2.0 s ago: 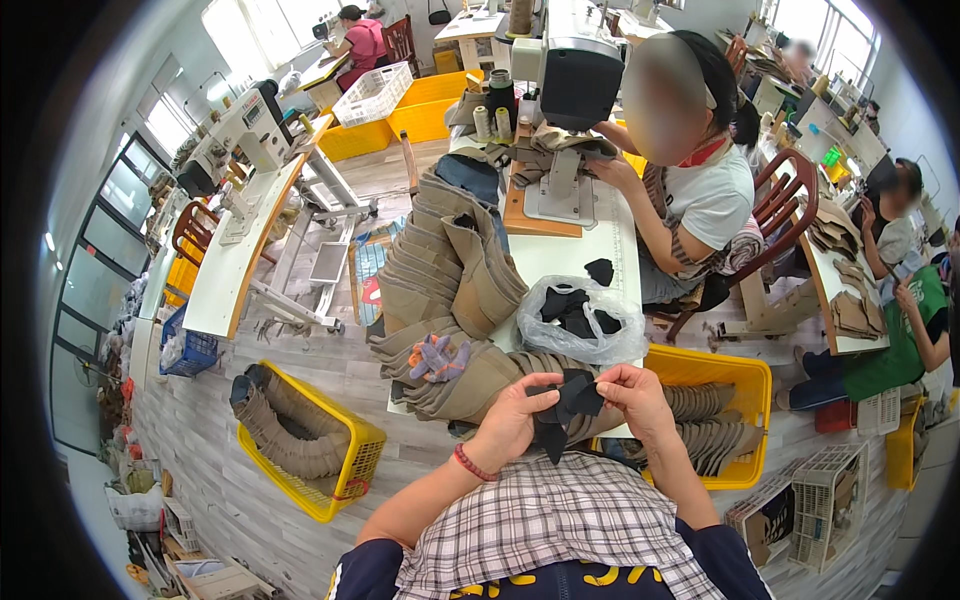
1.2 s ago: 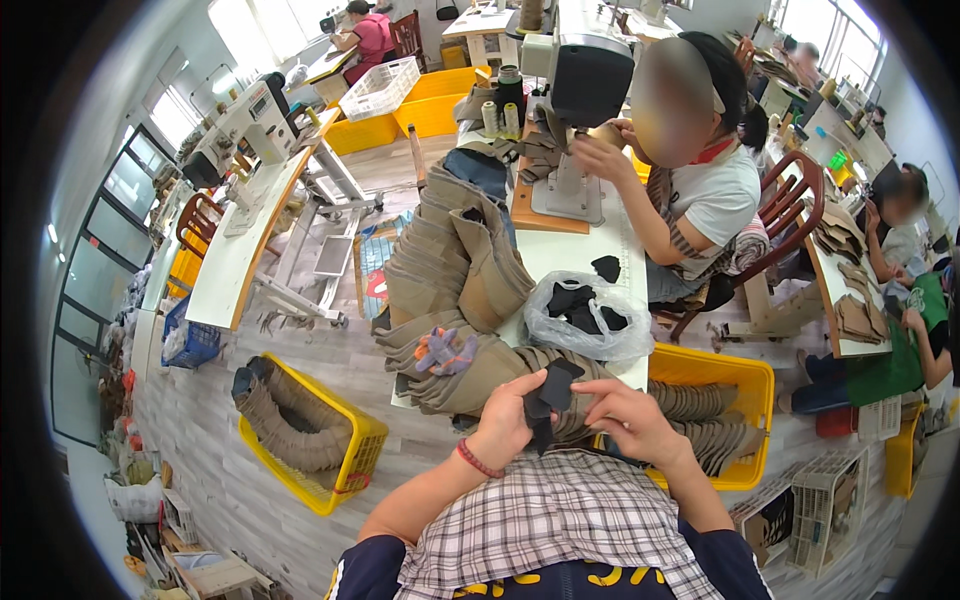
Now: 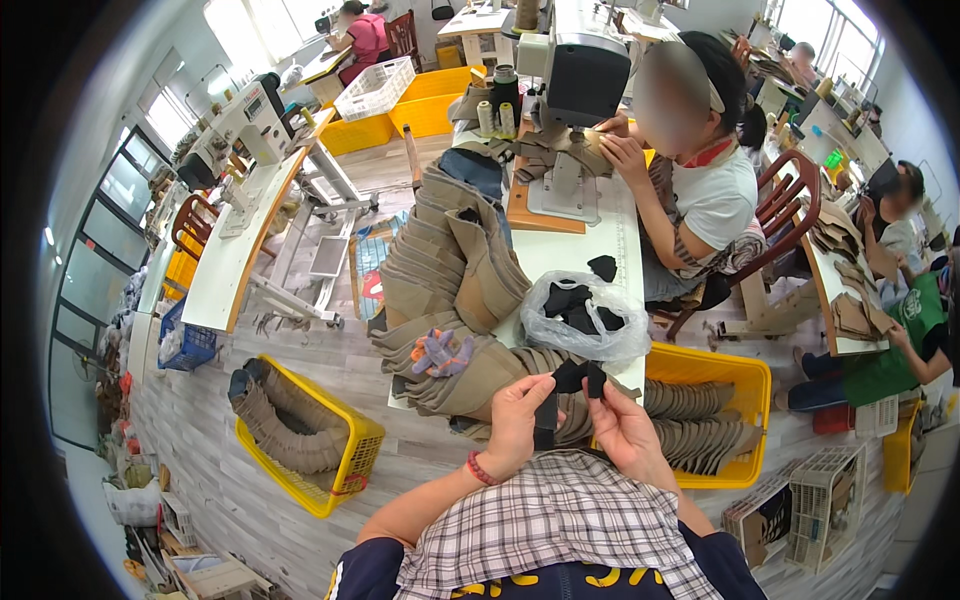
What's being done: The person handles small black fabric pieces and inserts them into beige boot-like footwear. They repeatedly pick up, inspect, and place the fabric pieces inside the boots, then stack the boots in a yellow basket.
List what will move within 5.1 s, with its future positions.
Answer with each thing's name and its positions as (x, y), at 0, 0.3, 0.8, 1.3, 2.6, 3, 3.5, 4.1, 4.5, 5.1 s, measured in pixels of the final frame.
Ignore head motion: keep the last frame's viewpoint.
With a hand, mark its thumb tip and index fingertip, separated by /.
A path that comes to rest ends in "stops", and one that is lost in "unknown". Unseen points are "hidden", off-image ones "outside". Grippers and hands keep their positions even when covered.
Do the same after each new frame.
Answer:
bunch of black fabric pieces: (567, 385) (566, 384) (576, 390) (578, 399) (532, 398) (530, 388) (550, 382) (551, 383) (550, 388) (551, 395)
small black fabric piece: (603, 267) (603, 267) (603, 267) (603, 267) (610, 339) (587, 367) hidden hidden hidden hidden
left hand: (550, 382)/(558, 375) (556, 380)/(557, 378) (563, 381)/(562, 376) (576, 393)/(575, 388) (525, 372)/(534, 365) (529, 386)/(529, 361) (542, 388)/(542, 369) (527, 387)/(530, 370) (537, 390)/(544, 382) (538, 385)/(542, 381)
right hand: (611, 387)/(599, 375) (608, 388)/(596, 378) (619, 397)/(608, 380) (589, 388)/(560, 363) (611, 334)/(611, 332) (594, 364)/(593, 361) (572, 378)/(571, 375) (587, 383)/(587, 378) (607, 387)/(602, 379) (601, 413)/(594, 403)

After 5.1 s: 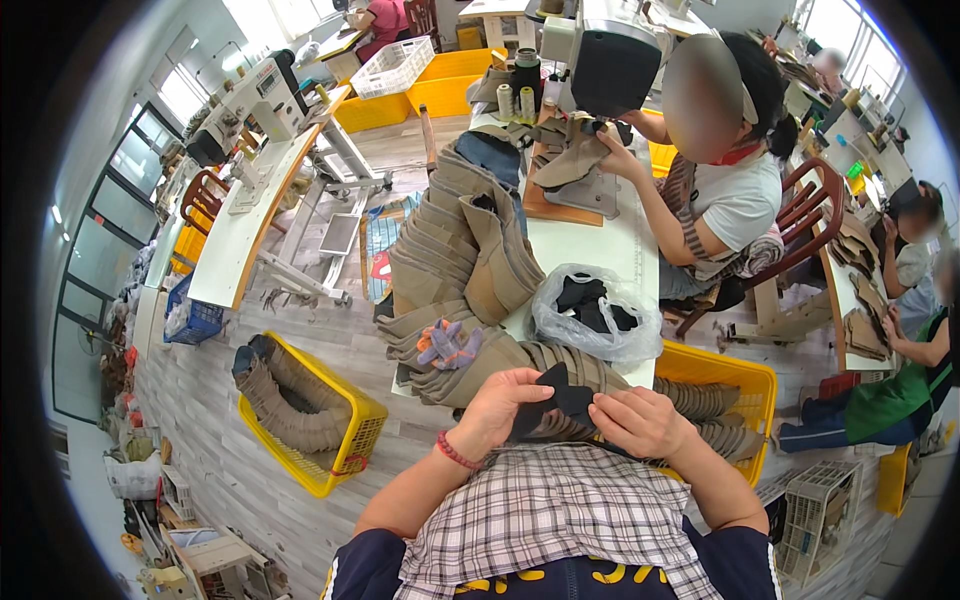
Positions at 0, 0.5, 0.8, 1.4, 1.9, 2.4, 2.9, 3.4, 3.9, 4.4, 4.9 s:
bunch of black fabric pieces: (558, 396) (571, 393) (571, 379) (572, 374) (567, 376) (579, 388) (588, 401) (593, 397) (592, 390) (585, 387) (580, 393)
left hand: (546, 385)/(550, 380) (551, 377)/(553, 370) (548, 367)/(553, 365) (555, 373)/(557, 369) (551, 363)/(551, 361) (559, 388)/(566, 377) (578, 394)/(581, 375) (581, 392)/(585, 377) (538, 346)/(550, 343) (561, 382)/(562, 368) (573, 390)/(563, 369)
right hand: (608, 419)/(602, 408) (597, 401)/(599, 393) (601, 387)/(600, 384) (594, 386)/(595, 383) (585, 393)/(584, 390) (596, 381)/(593, 370) (595, 373)/(581, 377) (579, 404)/(581, 382) (590, 387)/(596, 377) (591, 383)/(594, 375) (593, 382)/(584, 380)

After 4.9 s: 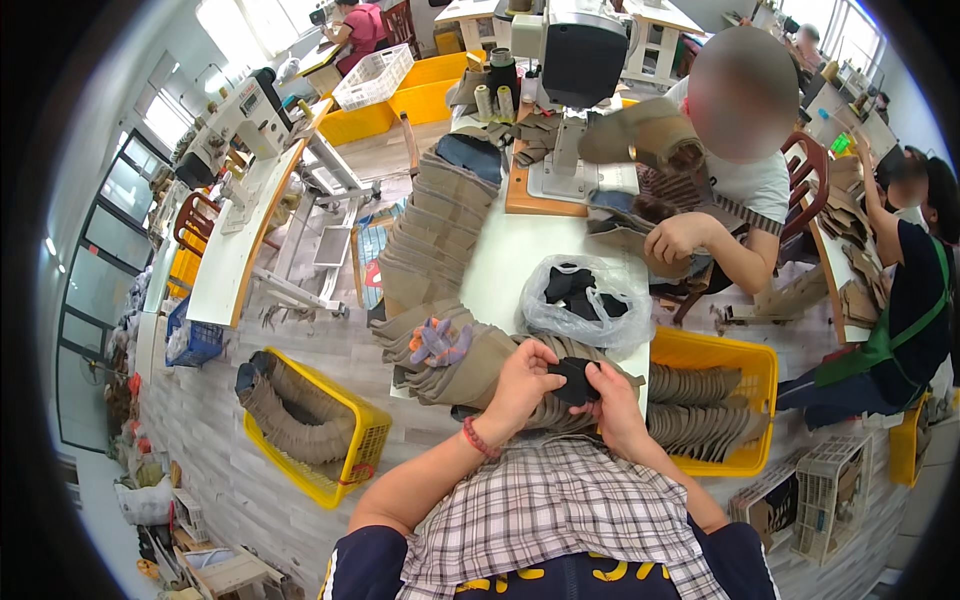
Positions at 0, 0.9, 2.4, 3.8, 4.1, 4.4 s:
bunch of black fabric pieces: (573, 381) (583, 390) (562, 400) (633, 198) (621, 185) (600, 121)
left hand: (565, 378)/(554, 359) (499, 408)/(505, 403) (548, 402)/(547, 382) (505, 384)/(503, 360) (497, 387)/(495, 362) (498, 379)/(499, 355)
right hand: (585, 370)/(577, 368) (584, 388)/(584, 378) (574, 387)/(560, 393) (631, 198)/(638, 197) (624, 182)/(638, 175) (624, 198)/(633, 191)

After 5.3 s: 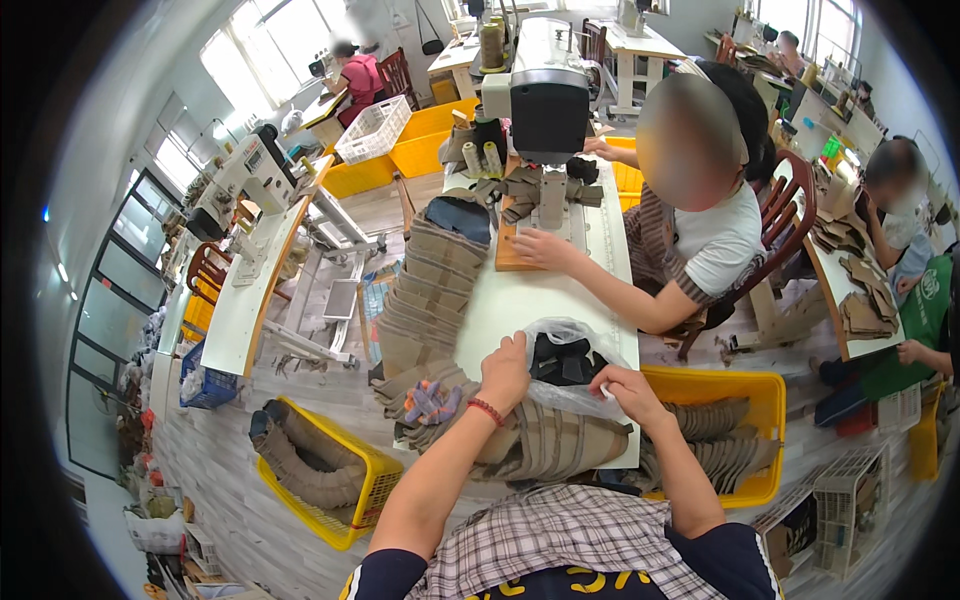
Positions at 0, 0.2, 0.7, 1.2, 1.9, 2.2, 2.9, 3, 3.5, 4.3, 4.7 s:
purple and orange gloves: (430, 402) (430, 402) (430, 402) (430, 402) (383, 457) hidden hidden hidden hidden hidden hidden
left hand: (518, 364)/(519, 357) (517, 369)/(515, 366) (522, 392)/(520, 367) (406, 427)/(396, 408) (378, 457)/(393, 451) (333, 534)/(346, 533) (389, 520)/(406, 508) (400, 520)/(418, 509) (423, 507)/(432, 505) (374, 442)/(391, 446) (373, 320)/(383, 312)
right hand: (608, 386)/(596, 387) (618, 398)/(603, 399) (626, 393)/(605, 384) (491, 422)/(486, 394) (388, 482)/(385, 460) (465, 518)/(467, 510) (484, 521)/(487, 513) (480, 519)/(483, 511) (471, 508)/(475, 499) (412, 391)/(411, 382) (442, 251)/(447, 231)

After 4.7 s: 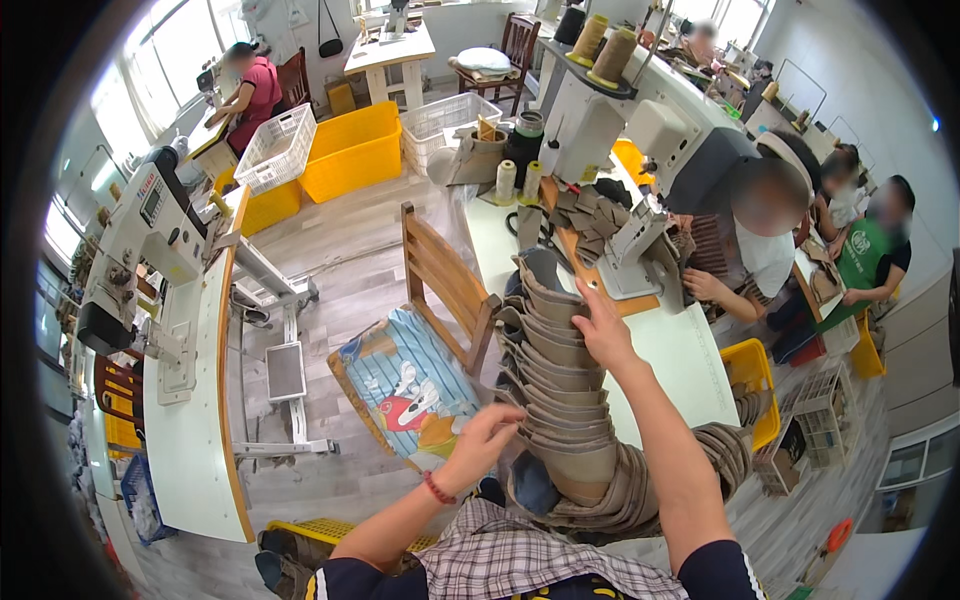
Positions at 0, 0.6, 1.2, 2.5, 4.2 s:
beige boot upper with blue toe: (549, 285) (560, 278) (615, 345) (585, 458) (603, 467)
left hand: (517, 433)/(524, 418) (561, 350)/(550, 335) (493, 355)/(496, 343) (534, 477)/(567, 455) (588, 412)/(591, 392)
right hand: (578, 319)/(579, 292) (578, 299)/(582, 293) (669, 453)/(668, 451) (590, 496)/(583, 482) (644, 437)/(641, 431)

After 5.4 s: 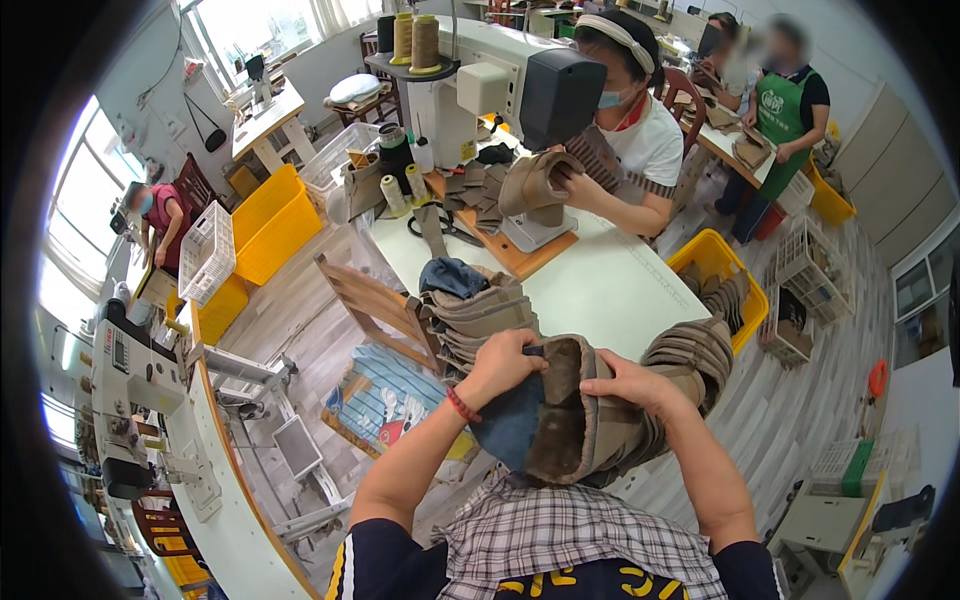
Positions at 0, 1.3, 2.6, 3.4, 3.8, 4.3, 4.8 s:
beige boot upper with blue toe: (558, 409) (595, 324) (589, 315) stops
beige boot upper with blue toe: (465, 289) (465, 289) (457, 290) (457, 283) (447, 281) (533, 414) (530, 408)
left hand: (543, 364)/(533, 352) (447, 365)/(447, 355) (465, 318)/(467, 316) (480, 343)/(476, 329) (399, 339)/(399, 327) (505, 398)/(492, 381) (515, 361)/(509, 351)
right hand: (582, 386)/(585, 358) (620, 302)/(624, 312) (508, 314)/(507, 302) (495, 295)/(498, 288) (540, 339)/(537, 334) (610, 441)/(614, 431) (580, 432)/(599, 419)

